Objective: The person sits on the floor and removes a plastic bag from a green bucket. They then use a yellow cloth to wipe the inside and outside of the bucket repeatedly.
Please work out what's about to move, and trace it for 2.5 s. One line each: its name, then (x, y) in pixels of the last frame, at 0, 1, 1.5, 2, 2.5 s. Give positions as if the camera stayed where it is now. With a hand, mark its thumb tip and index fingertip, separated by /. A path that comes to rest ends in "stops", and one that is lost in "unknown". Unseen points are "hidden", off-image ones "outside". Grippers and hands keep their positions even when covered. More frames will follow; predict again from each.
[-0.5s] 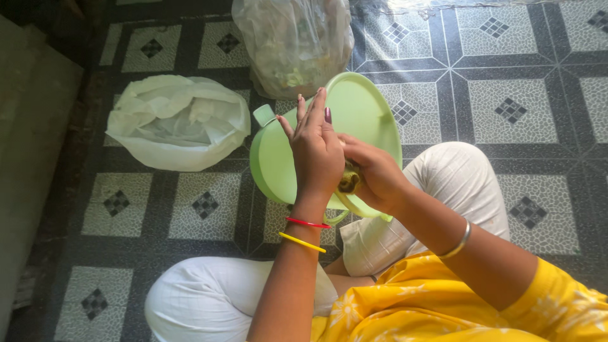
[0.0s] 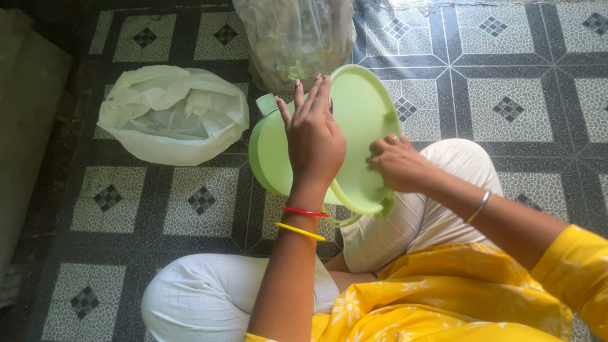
green plastic bucket: (337, 141) (336, 142) (331, 143) (334, 151) (332, 155)
yellow cloth: (376, 157) (369, 190) (394, 136) (331, 89) (380, 117)
left hand: (327, 109)/(325, 77) (309, 112)/(314, 74) (300, 121)/(307, 76) (307, 135)/(315, 86) (303, 153)/(291, 110)
right hand: (381, 182)/(366, 170) (368, 189)/(357, 186) (392, 131)/(388, 116) (342, 99)/(335, 82) (376, 120)/(380, 100)

